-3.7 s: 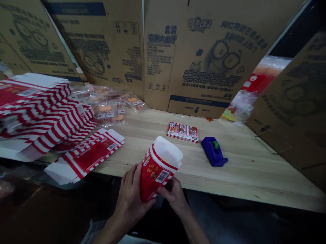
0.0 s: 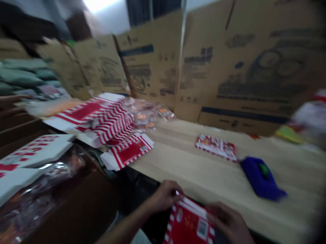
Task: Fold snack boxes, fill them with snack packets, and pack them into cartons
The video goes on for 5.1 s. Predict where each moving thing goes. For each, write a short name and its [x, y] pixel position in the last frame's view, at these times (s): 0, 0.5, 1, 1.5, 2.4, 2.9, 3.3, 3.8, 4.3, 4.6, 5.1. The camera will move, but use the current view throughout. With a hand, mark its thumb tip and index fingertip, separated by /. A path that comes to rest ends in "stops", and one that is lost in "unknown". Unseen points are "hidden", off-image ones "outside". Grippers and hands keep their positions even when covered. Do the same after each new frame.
red-and-white striped snack box: [190, 225] [189, 239] [187, 241] [193, 232] [185, 212] [182, 222] [177, 220] [180, 173] [173, 176] [169, 174] [169, 171]
closed red snack box with printed front: [216, 148] [216, 148] [216, 148] [216, 148] [216, 148] [216, 148] [216, 148] [216, 148] [218, 144] [218, 142] [219, 137]
left hand: [183, 197]/[185, 198] [186, 196]/[183, 200] [185, 201]/[184, 205] [191, 200]/[188, 195] [205, 184]/[201, 183] [208, 197]/[207, 196] [204, 199]/[204, 198] [162, 159]/[159, 158] [172, 197]/[185, 170] [169, 184]/[179, 166] unknown

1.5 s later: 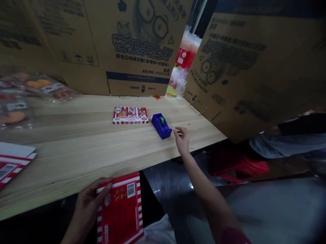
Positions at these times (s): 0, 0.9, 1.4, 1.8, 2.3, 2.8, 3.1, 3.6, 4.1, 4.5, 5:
red-and-white striped snack box: [120, 210] [100, 211] [101, 221] [90, 231] [90, 170] [89, 174] [87, 174] [85, 170] [83, 166] [70, 170] [71, 175]
clear packet of orange snacks: [47, 87] [47, 87] [47, 87] [47, 87] [47, 87] [47, 87] [47, 87] [44, 87] [67, 104] [123, 127] [128, 155]
closed red snack box with printed front: [130, 115] [130, 115] [130, 115] [130, 115] [130, 115] [132, 112] [133, 111] [132, 107] stops
left hand: [111, 186]/[110, 182] [117, 164]/[117, 164] [124, 172]/[125, 170] [117, 181]/[119, 178] [46, 174]/[43, 173] [95, 198]/[103, 157] [92, 183]/[98, 157] unknown
right hand: [171, 131]/[171, 131] [170, 134]/[172, 137] [128, 176]/[137, 175] [119, 187]/[125, 177] [127, 139]/[127, 142] unknown

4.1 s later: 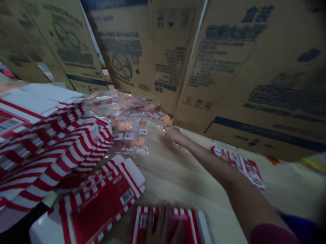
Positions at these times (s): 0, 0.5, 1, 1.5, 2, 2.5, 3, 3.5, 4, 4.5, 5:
red-and-white striped snack box: [168, 229] [165, 242] outside outside outside outside outside hidden hidden hidden outside
clear packet of orange snacks: [171, 136] [250, 231] outside outside hidden hidden hidden hidden hidden hidden hidden
left hand: outside/[181, 219] outside/[178, 221] outside/[188, 236] outside/[186, 232] outside/[184, 227] outside outside outside outside outside outside
right hand: [164, 133]/[164, 132] [251, 209]/[236, 179] outside outside outside outside outside outside outside outside outside

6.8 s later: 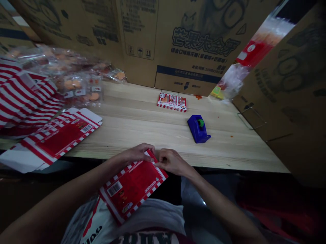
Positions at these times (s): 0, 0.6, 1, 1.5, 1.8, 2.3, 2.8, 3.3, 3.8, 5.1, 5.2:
red-and-white striped snack box: [133, 186] [138, 187] [131, 148] [163, 114] [173, 103] stops
red-and-white striped snack box: [57, 138] [57, 138] [57, 138] [55, 136] [54, 136] [109, 133] [135, 155] [138, 170] [141, 175] [140, 182] [141, 181]
left hand: [154, 161]/[154, 157] [154, 168]/[155, 163] [159, 165]/[170, 147] [86, 141]/[70, 119] [82, 143]/[64, 121] [126, 150]/[110, 117] [132, 152]/[131, 147] [132, 155]/[131, 140] [132, 158]/[132, 145] [135, 155]/[136, 158] [135, 155]/[136, 159]
right hand: [154, 165]/[161, 165] [162, 165]/[156, 167] [168, 139]/[160, 141] unknown

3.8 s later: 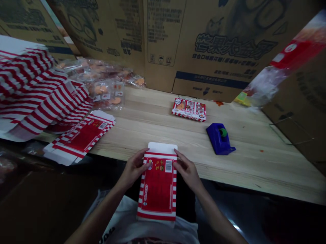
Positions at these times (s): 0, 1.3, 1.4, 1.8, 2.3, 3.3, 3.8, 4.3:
red-and-white striped snack box: [159, 184] [159, 191] [159, 191] [162, 191] [161, 181] [149, 183] [145, 190] [147, 179]
left hand: [150, 163]/[150, 151] [153, 161]/[153, 165] [153, 161]/[153, 166] [154, 167]/[157, 163] [153, 155]/[150, 151] [167, 151]/[165, 151] [168, 163]/[168, 162] [154, 143]/[154, 143]
right hand: [174, 163]/[174, 151] [174, 164]/[175, 165] [174, 163]/[175, 166] [177, 172]/[173, 168] [233, 143]/[233, 147] [219, 157]/[218, 160] [168, 168]/[174, 169] [172, 149]/[167, 152]

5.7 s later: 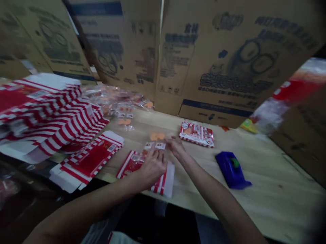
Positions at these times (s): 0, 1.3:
red-and-white striped snack box: [145, 173] [152, 185]
clear packet of orange snacks: [155, 145] [199, 193]
left hand: [161, 165]/[166, 156] [157, 205]/[168, 172]

